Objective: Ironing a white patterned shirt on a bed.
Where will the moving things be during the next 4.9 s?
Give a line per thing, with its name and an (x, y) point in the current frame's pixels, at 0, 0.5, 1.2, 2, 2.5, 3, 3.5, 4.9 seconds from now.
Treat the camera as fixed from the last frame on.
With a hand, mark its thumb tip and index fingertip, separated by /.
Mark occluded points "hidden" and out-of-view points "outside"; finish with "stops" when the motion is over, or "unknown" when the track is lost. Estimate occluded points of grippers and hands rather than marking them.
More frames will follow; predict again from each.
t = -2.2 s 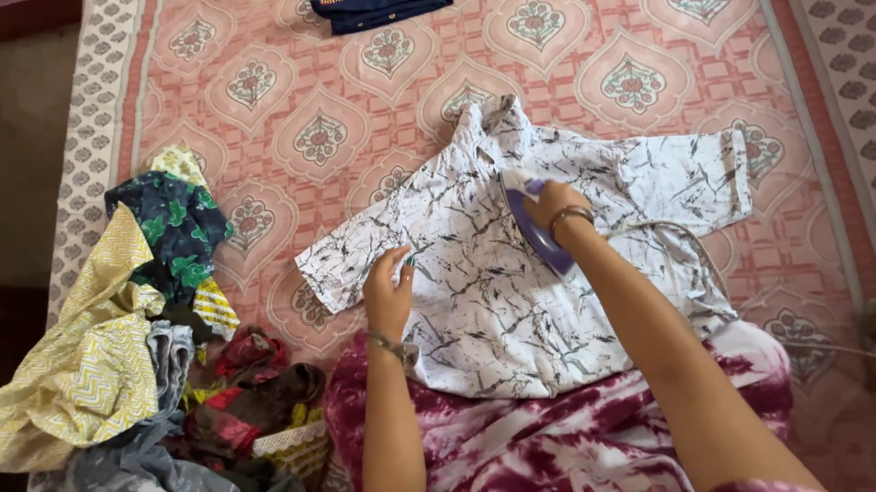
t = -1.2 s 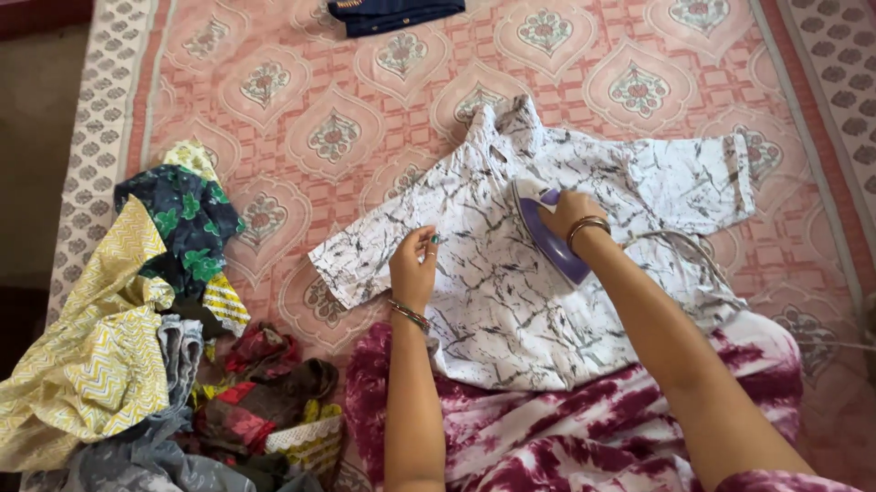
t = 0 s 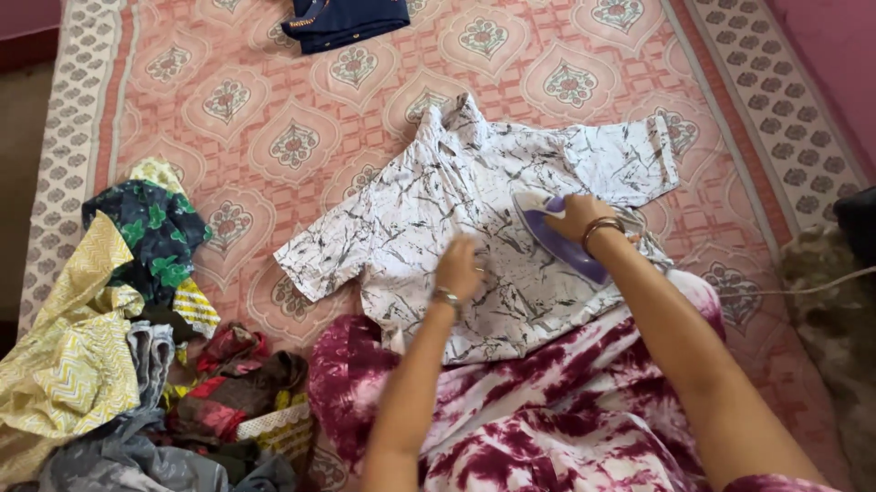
purple and white iron: (558, 235) (545, 185) (567, 185) (514, 260) (472, 253) (444, 204) (450, 260) (455, 222)
left hand: (473, 261)/(471, 239) (532, 257)/(511, 225) (534, 253)/(508, 225) (327, 285)/(289, 285) (294, 285)/(265, 269) (375, 231)/(367, 210) (458, 251)/(422, 226) (456, 220)/(433, 201)
right hand: (541, 222)/(551, 212) (531, 169)/(548, 162) (557, 168)/(581, 168) (496, 239)/(523, 239) (454, 229)/(474, 242) (430, 178)/(434, 196) (486, 242)/(479, 236) (454, 172)/(459, 166)

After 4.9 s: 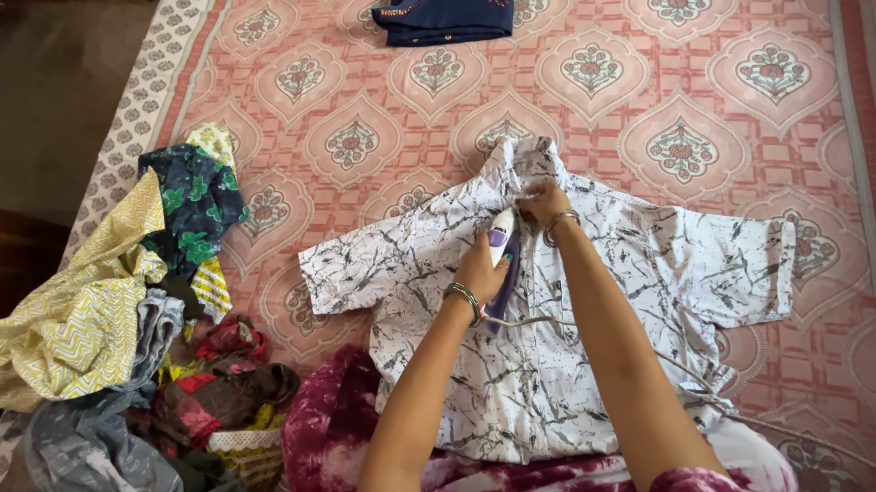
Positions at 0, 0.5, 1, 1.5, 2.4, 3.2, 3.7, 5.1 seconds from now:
purple and white iron: (502, 265) (498, 265) (520, 251) (520, 295) (515, 257) (515, 257) (513, 255) (491, 265)
white patterned shirt: (537, 298) (536, 301) (582, 299) (582, 299) (582, 299) (560, 278) (560, 268) (561, 296)
left hand: (505, 261)/(486, 234) (503, 252)/(488, 226) (527, 235)/(505, 209) (523, 284)/(496, 261) (474, 239)/(450, 222) (543, 381)/(529, 356) outside/(558, 467) (343, 282)/(337, 264)
right hand: (518, 202)/(526, 197) (533, 211)/(532, 194) (614, 311)/(614, 289) (639, 299)/(638, 287) (610, 320)/(610, 307) (578, 356)/(582, 349) (506, 249)/(528, 243) (484, 250)/(501, 253)

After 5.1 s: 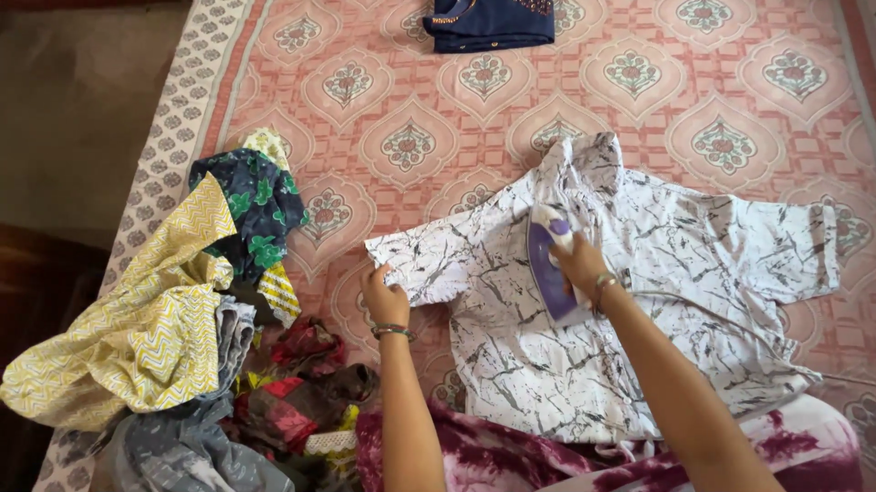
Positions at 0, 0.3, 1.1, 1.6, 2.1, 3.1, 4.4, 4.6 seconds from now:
purple and white iron: (554, 264) (541, 225) (520, 222) (526, 273) (513, 241) (566, 328) (582, 335) (600, 342)
white patterned shirt: (609, 294) (612, 290) (608, 292) (609, 291) (617, 291) (627, 295) (623, 289) (635, 300)
left hand: (393, 286)/(387, 267) (390, 282)/(383, 263) (403, 283)/(385, 263) (397, 275)/(383, 255) (410, 303)/(409, 271) (406, 297)/(412, 275) (408, 274)/(407, 267) (428, 264)/(421, 245)
right hand: (551, 248)/(564, 251) (536, 209)/(549, 207) (513, 208)/(524, 207) (521, 264)/(534, 257) (504, 227)/(514, 226) (564, 326)/(564, 309) (589, 339)/(591, 320) (610, 352)/(614, 323)

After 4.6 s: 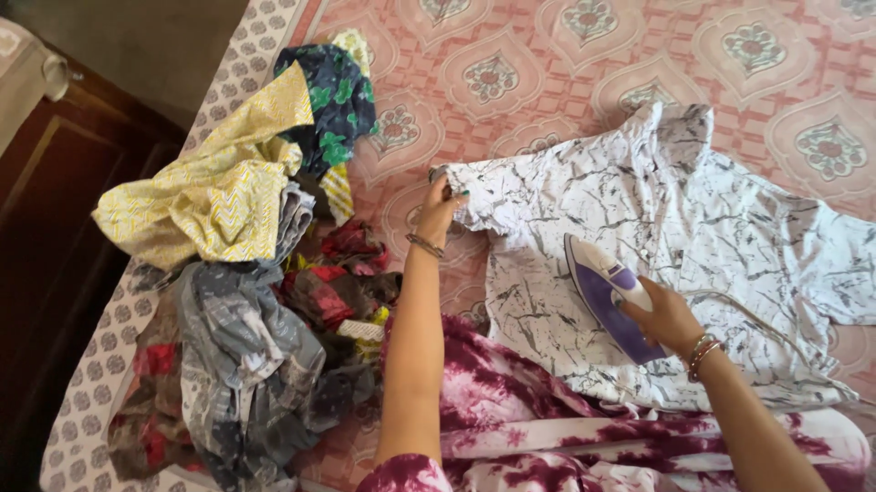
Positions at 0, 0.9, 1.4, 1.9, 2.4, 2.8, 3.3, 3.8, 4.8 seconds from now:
purple and white iron: (615, 297) (607, 299) (574, 293) (552, 276) (535, 273) (528, 270) (558, 278) (536, 272) (564, 297)
white patterned shirt: (660, 262) (660, 262) (644, 259) (643, 258) (641, 260) (643, 260) (655, 261) (655, 261) (653, 272)
left hand: (465, 196)/(463, 177) (515, 266)/(512, 270) (469, 255)/(471, 264) (467, 256)/(471, 265) (469, 259)/(472, 265) (463, 260)/(469, 265) (450, 259)/(455, 267) (414, 265)/(421, 259) (459, 261)/(453, 259)
right hand: (623, 306)/(633, 283) (617, 308)/(615, 280) (577, 300)/(575, 272) (554, 288)/(548, 261) (534, 278)/(527, 255) (525, 274)/(518, 254) (558, 282)/(552, 265) (528, 275)/(527, 251) (553, 290)/(565, 271)

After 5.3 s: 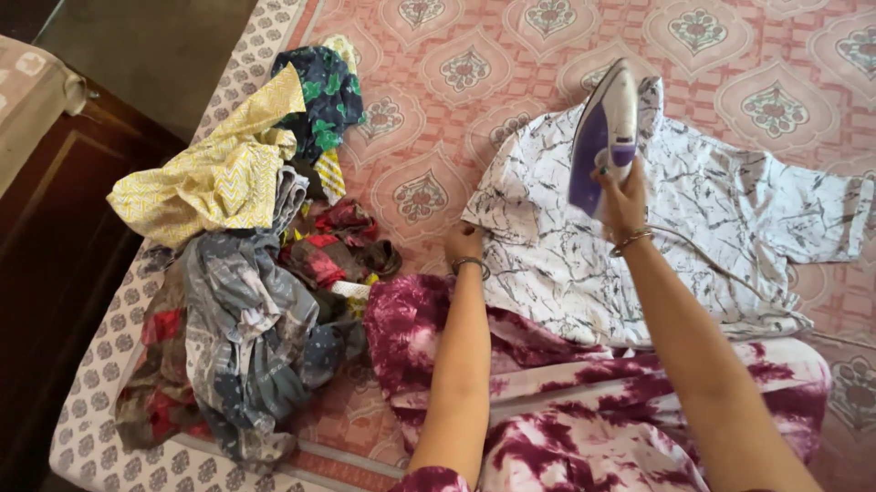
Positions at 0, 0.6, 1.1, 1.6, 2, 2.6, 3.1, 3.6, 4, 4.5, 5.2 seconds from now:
purple and white iron: (605, 144) (603, 160) (603, 160) (603, 160) (603, 160) (610, 235) (604, 248) (603, 250) (595, 250) (580, 248) (566, 244)
left hand: (479, 228)/(476, 227) (505, 203)/(498, 191) (503, 212)/(496, 206) (494, 239)/(500, 235) (508, 240)/(504, 238) (522, 283)/(526, 251) (524, 283)/(527, 246) (520, 264)/(527, 247) (520, 253)/(524, 250) (505, 257)/(514, 246) (491, 249)/(492, 243)
right hand: (604, 169)/(614, 152) (582, 211)/(601, 215) (561, 203)/(565, 197) (565, 250)/(558, 245) (565, 244)/(575, 229) (591, 252)/(612, 236) (581, 258)/(601, 240) (575, 254)/(599, 239) (571, 254)/(594, 242) (560, 257)/(582, 244) (547, 258)/(566, 239)

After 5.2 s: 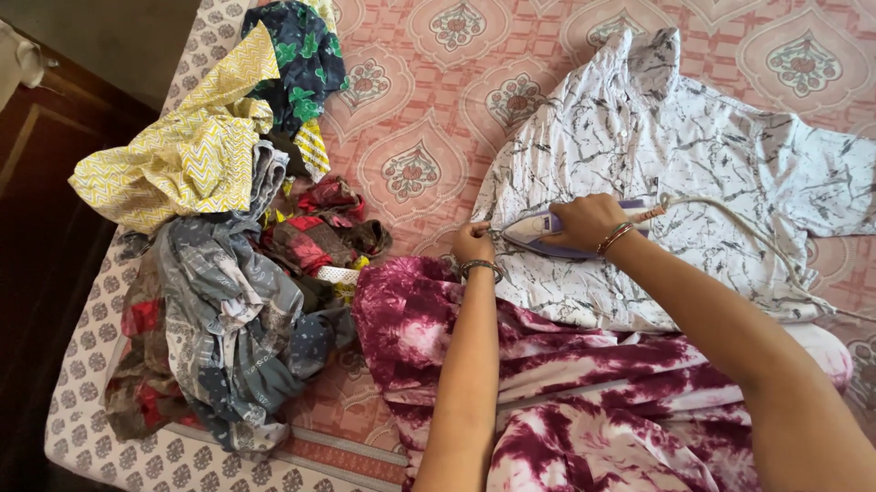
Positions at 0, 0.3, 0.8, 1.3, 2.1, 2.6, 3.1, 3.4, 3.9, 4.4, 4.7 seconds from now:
purple and white iron: (561, 230) (552, 227) (540, 226) (546, 235) (524, 221) (552, 220) (536, 223) (595, 222) (558, 229) (532, 222) (533, 221)
left hand: (483, 230)/(484, 224) (481, 230)/(480, 224) (358, 185)/(344, 184) (372, 176)/(362, 175) (379, 169)/(373, 165) (373, 173)/(366, 169) (381, 171)/(376, 166) (384, 170)/(380, 166) (390, 170)/(387, 165) stops
right hand: (541, 242)/(561, 221) (530, 235)/(551, 214) (515, 235)/(535, 216) (525, 247)/(544, 232) (498, 229)/(521, 212) (535, 230)/(556, 212) (511, 232)/(535, 213) (568, 223)/(598, 210) (538, 244)/(555, 221) (510, 235)/(532, 215) (514, 233)/(536, 214)

